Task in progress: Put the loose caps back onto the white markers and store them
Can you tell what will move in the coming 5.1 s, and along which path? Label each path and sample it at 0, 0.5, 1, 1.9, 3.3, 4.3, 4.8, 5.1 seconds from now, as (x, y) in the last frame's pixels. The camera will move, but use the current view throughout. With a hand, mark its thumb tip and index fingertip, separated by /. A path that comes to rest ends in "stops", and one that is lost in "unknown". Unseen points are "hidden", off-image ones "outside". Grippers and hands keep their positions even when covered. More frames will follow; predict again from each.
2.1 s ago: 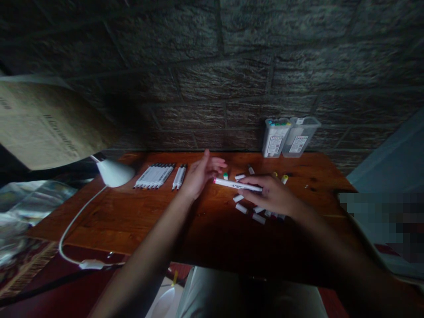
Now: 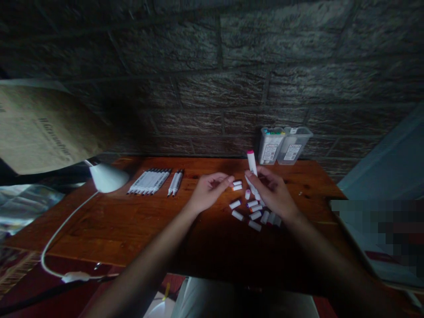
white marker with pink caps: (254, 175) (248, 174) (244, 184) (239, 185) (251, 203) (238, 177) (238, 171) (234, 176)
left hand: (234, 179)/(236, 183) (238, 189)/(241, 181) (238, 192)/(244, 184) (236, 190)/(238, 185) (247, 209)/(252, 200) (235, 186)/(233, 176) (224, 174)/(222, 167) (223, 172)/(221, 162)
right hand: (248, 174)/(245, 176) (248, 172)/(246, 176) (258, 169)/(262, 188) (256, 178)/(254, 185) (271, 158)/(263, 185) (263, 165)/(259, 167) (264, 167)/(262, 168) (247, 183)/(244, 184)

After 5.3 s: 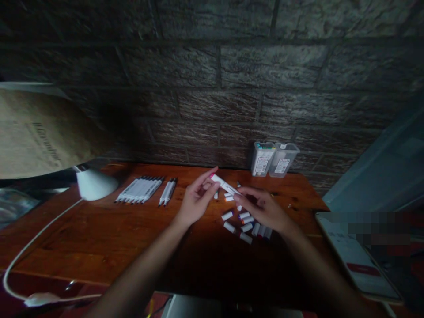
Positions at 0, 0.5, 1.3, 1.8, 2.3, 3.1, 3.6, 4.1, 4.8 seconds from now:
white marker with pink caps: (227, 187) (284, 127) hidden hidden hidden hidden hidden hidden hidden
white marker with red tips: (243, 196) (243, 196) (243, 196) (243, 196) (243, 196) (243, 196) (244, 195) (243, 193) (249, 172)
left hand: (219, 185)/(219, 170) (218, 185)/(221, 177) (207, 177)/(209, 173) (193, 179)/(193, 176) (180, 188)/(177, 193) (182, 184)/(176, 189) (179, 185)/(174, 187) (178, 187)/(174, 191) (170, 187)/(166, 191)
right hand: (236, 198)/(233, 201) (275, 133)/(279, 131) (266, 156)/(264, 158) (262, 174)/(260, 185) (261, 175)/(258, 183) (256, 177)/(253, 185) (245, 194)/(243, 195) (244, 196)/(243, 195) (255, 176)/(250, 178)

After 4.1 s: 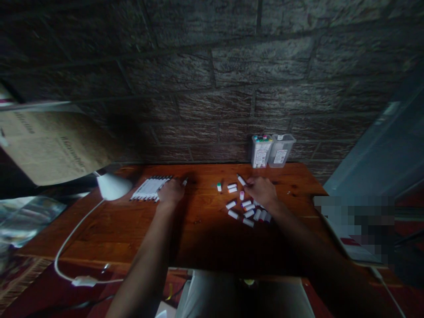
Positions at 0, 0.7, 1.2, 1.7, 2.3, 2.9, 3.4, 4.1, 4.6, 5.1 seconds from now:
white marker with red tips: (244, 185) (246, 164) (251, 169) (250, 176) (250, 178) (249, 185) (245, 188) (224, 187) (209, 176) (208, 175)
right hand: (245, 187)/(244, 187) (252, 167)/(248, 170) (251, 174)/(247, 168) (248, 184)/(243, 175) (249, 184)/(242, 175) (247, 193)/(239, 181) (244, 204)/(235, 191) (230, 195)/(227, 194) (248, 220)/(246, 221) (246, 216)/(244, 217)

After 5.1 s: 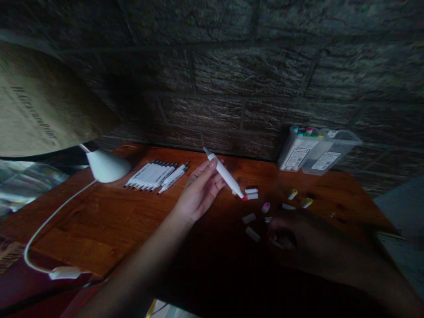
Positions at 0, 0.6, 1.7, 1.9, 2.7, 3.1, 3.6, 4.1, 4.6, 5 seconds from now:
white marker with red tips: (225, 174) (232, 180) (243, 190) (244, 192) (241, 191) (254, 208) (256, 210) (228, 175) (228, 176) (250, 195)
white cap with red end: (270, 224) (272, 202) (266, 211) (267, 212) (275, 197) (272, 193) (275, 192) (249, 217) (236, 234) (236, 234)
left hand: (218, 163)/(220, 162) (228, 169)/(229, 164) (238, 178)/(243, 172) (239, 180)/(245, 173) (242, 192)/(239, 174) (256, 221)/(260, 200) (256, 223)/(262, 202) (230, 176)/(226, 165) (228, 173)/(224, 165) (255, 199)/(249, 189)
right hand: (275, 245)/(272, 246) (271, 211)/(270, 199) (267, 219)/(261, 210) (268, 219)/(263, 211) (274, 206)/(274, 196) (270, 205)/(269, 190) (273, 210)/(275, 193) (248, 224)/(247, 220) (246, 227)/(247, 221) (252, 213)/(264, 212)

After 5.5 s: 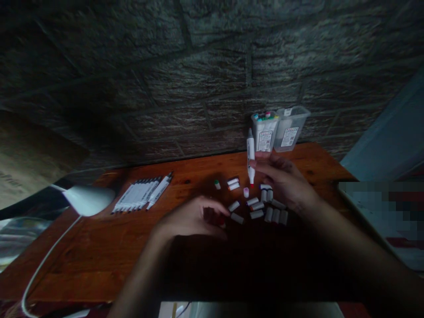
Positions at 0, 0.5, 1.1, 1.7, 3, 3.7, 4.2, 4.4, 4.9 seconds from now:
white marker with red tips: (251, 156) (262, 163) (263, 172) (258, 182) (266, 185) (274, 172) (272, 168) (274, 169) (269, 181)
white cap with red end: (213, 217) (218, 185) (214, 180) (215, 183) (213, 182) (207, 180) (208, 181) (210, 184) (212, 186)
left hand: (226, 235)/(230, 222) (220, 185)/(222, 175) (214, 182)/(213, 176) (216, 187)/(216, 178) (213, 186)/(213, 178) (206, 182)/(205, 176) (207, 186)/(204, 178) (210, 190)/(206, 181) (215, 191)/(211, 178)
right hand: (251, 164)/(252, 155) (249, 168)/(249, 160) (242, 180)/(241, 173) (239, 192)/(234, 179) (243, 193)/(239, 185) (252, 179)/(251, 171) (249, 176)/(248, 174) (253, 173)/(250, 173) (243, 189)/(242, 181)

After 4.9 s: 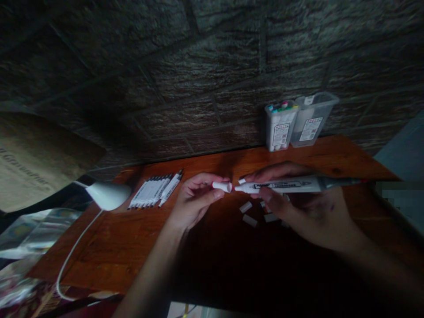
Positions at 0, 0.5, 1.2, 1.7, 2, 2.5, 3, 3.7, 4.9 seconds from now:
white marker with red tips: (291, 185) (280, 187) (280, 190) (283, 193) (286, 189) (289, 187) (297, 185) (299, 167) (296, 156)
white cap with red end: (223, 186) (223, 190) (226, 191) (226, 191) (226, 191) (225, 190) (227, 193) (224, 197) (229, 199)
left hand: (225, 193)/(221, 178) (227, 195)/(222, 187) (228, 194)/(225, 187) (228, 193)/(224, 185) (227, 193)/(223, 185) (225, 193)/(221, 185) (226, 194)/(222, 186) (221, 202)/(218, 194) (234, 206)/(237, 203)
right hand: (259, 192)/(258, 184) (252, 199)/(249, 188) (252, 203)/(247, 190) (254, 202)/(251, 193) (255, 202)/(252, 190) (257, 200)/(253, 188) (260, 195)/(260, 190) (269, 173)/(272, 181) (278, 153)/(280, 171)

